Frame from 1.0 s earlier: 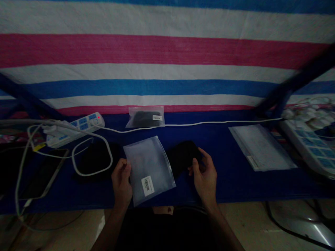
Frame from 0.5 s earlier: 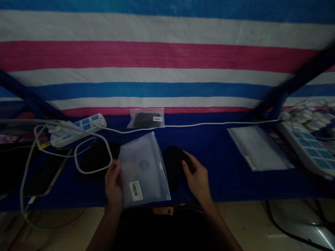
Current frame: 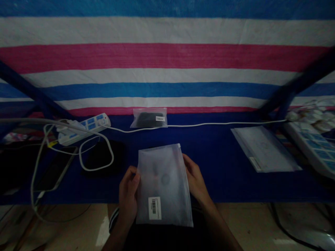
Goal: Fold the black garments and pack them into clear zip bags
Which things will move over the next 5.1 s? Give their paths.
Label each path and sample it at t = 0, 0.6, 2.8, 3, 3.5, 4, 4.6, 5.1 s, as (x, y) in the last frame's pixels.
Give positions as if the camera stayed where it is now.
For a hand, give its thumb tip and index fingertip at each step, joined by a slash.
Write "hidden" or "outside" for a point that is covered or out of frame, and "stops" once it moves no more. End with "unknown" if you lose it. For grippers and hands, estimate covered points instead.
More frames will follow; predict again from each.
clear zip bag with barcode label: (163, 185) (194, 179) (265, 149) (261, 150) (267, 149) stops
black folded garment: (168, 163) (157, 162) (134, 156) stops
left hand: (139, 173)/(139, 180) (164, 178)/(168, 166) (140, 168)/(145, 161) (140, 168)/(145, 161) (141, 168)/(145, 159) (141, 168)/(143, 153) (156, 148)/(158, 137) (163, 125)/(166, 120)
right hand: (178, 160)/(172, 154) (202, 168)/(200, 175) (284, 145)/(291, 144) (272, 142)/(279, 135) (243, 148)/(253, 140) (247, 148)/(256, 141) (256, 148)/(259, 141) (255, 148)/(255, 143)

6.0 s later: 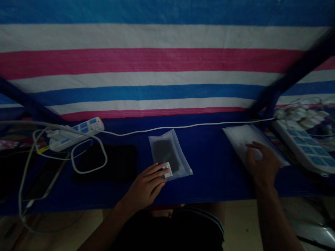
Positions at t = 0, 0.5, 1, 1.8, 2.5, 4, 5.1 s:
clear zip bag with barcode label: (169, 155) (165, 154) (162, 149) (162, 149) (161, 159) (161, 183) (168, 181)
black folded garment: (166, 155) (162, 152) (160, 149) (160, 149) (159, 157) (157, 181) (164, 179)
left hand: (163, 182)/(170, 181) (181, 182)/(180, 174) (174, 171)/(176, 172) (174, 172)/(177, 176) (172, 183)/(176, 189) (161, 222)/(171, 226) (170, 226)/(178, 233)
right hand: (250, 148)/(245, 144) (207, 158)/(204, 159) (184, 161)/(183, 167) (180, 171)/(178, 168) (181, 167)/(179, 165) (181, 166)/(180, 165) (187, 155)/(188, 163)

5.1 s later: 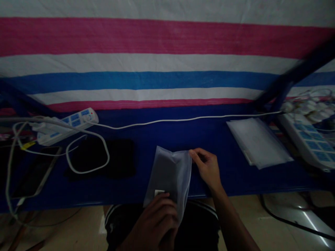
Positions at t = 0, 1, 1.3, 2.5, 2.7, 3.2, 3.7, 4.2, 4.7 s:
clear zip bag with barcode label: (169, 179) (165, 164) (170, 166) (170, 165) (170, 165) (174, 166) (178, 166) (183, 165) (181, 163)
black folded garment: (164, 176) (161, 160) (165, 164) (167, 165) (167, 164) (173, 164) (188, 167) (198, 168) (220, 153)
left hand: (170, 223)/(179, 231) (158, 167)/(159, 153) (154, 162)/(157, 151) (152, 161)/(157, 151) (152, 162)/(157, 151) (155, 163)/(160, 153) (157, 164)/(161, 156) (155, 170)/(170, 156) (155, 167)/(166, 156)
right hand: (189, 150)/(189, 159) (183, 157)/(180, 158) (182, 156)/(180, 157) (170, 160)/(170, 163) (168, 161)/(168, 160) (172, 162)/(171, 160) (191, 164)/(190, 166) (199, 163)/(198, 165) (222, 152)/(219, 151)

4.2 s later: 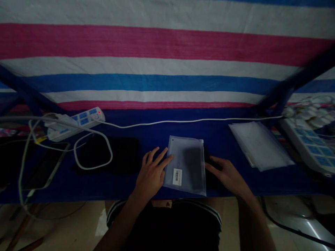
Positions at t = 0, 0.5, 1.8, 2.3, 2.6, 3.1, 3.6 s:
clear zip bag with barcode label: (185, 165) (184, 163) (184, 161) (184, 162) (188, 172) (195, 169) (195, 175)
black folded garment: (200, 168) (222, 154) (104, 152) stops
left hand: (158, 169)/(173, 156) (159, 166)/(170, 155) (108, 151)/(98, 138) (126, 161)/(126, 147) stops
right hand: (202, 163)/(200, 165) (224, 153)/(222, 152) (174, 175)/(168, 174) (170, 190)/(170, 162) (191, 197)/(174, 176) (202, 200)/(195, 174) (197, 158)/(178, 144)

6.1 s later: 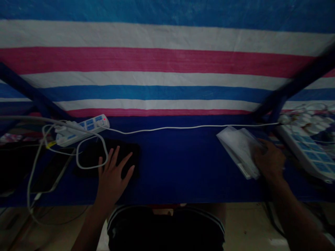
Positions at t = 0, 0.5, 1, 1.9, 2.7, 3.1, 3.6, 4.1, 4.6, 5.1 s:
left hand: (131, 165)/(131, 153) (129, 165)/(130, 153) (136, 162)/(137, 150) (165, 152)/(165, 139) (165, 151)/(165, 141) (165, 151)/(165, 141) (166, 151)/(166, 141) (162, 155)/(165, 146) (160, 173)/(164, 162) (150, 170)/(149, 158)
right hand: (255, 145)/(258, 139) (223, 151)/(230, 141) (209, 148)/(218, 133) (168, 154)/(171, 142) (169, 152)/(171, 142) (171, 151)/(171, 142) (173, 149)/(172, 142) (174, 147)/(172, 141) stops

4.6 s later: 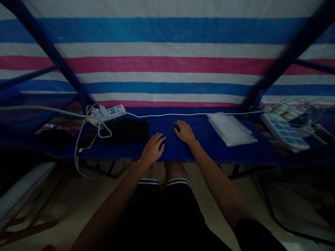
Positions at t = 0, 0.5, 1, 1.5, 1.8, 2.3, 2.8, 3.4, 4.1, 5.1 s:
black folded garment: (141, 131) (141, 131) (141, 131) (141, 131) (145, 133) (162, 135) (169, 133) (168, 135) (168, 138) (170, 139)
left hand: (163, 144)/(167, 137) (156, 141)/(156, 132) (155, 141)/(157, 134) (147, 141)/(145, 132) (148, 143)/(148, 133) (162, 145)/(164, 137) (162, 143)/(165, 138) (161, 133)/(162, 134) (160, 131)/(159, 134) (160, 132)/(159, 124)
right hand: (175, 128)/(173, 124) (176, 129)/(174, 125) (177, 129)/(175, 126) (177, 131)/(174, 128) (176, 132)/(174, 128) (177, 132)/(174, 128) (178, 131)/(175, 126) (176, 137)/(174, 134) (172, 144)/(173, 135) (183, 129)/(184, 125)

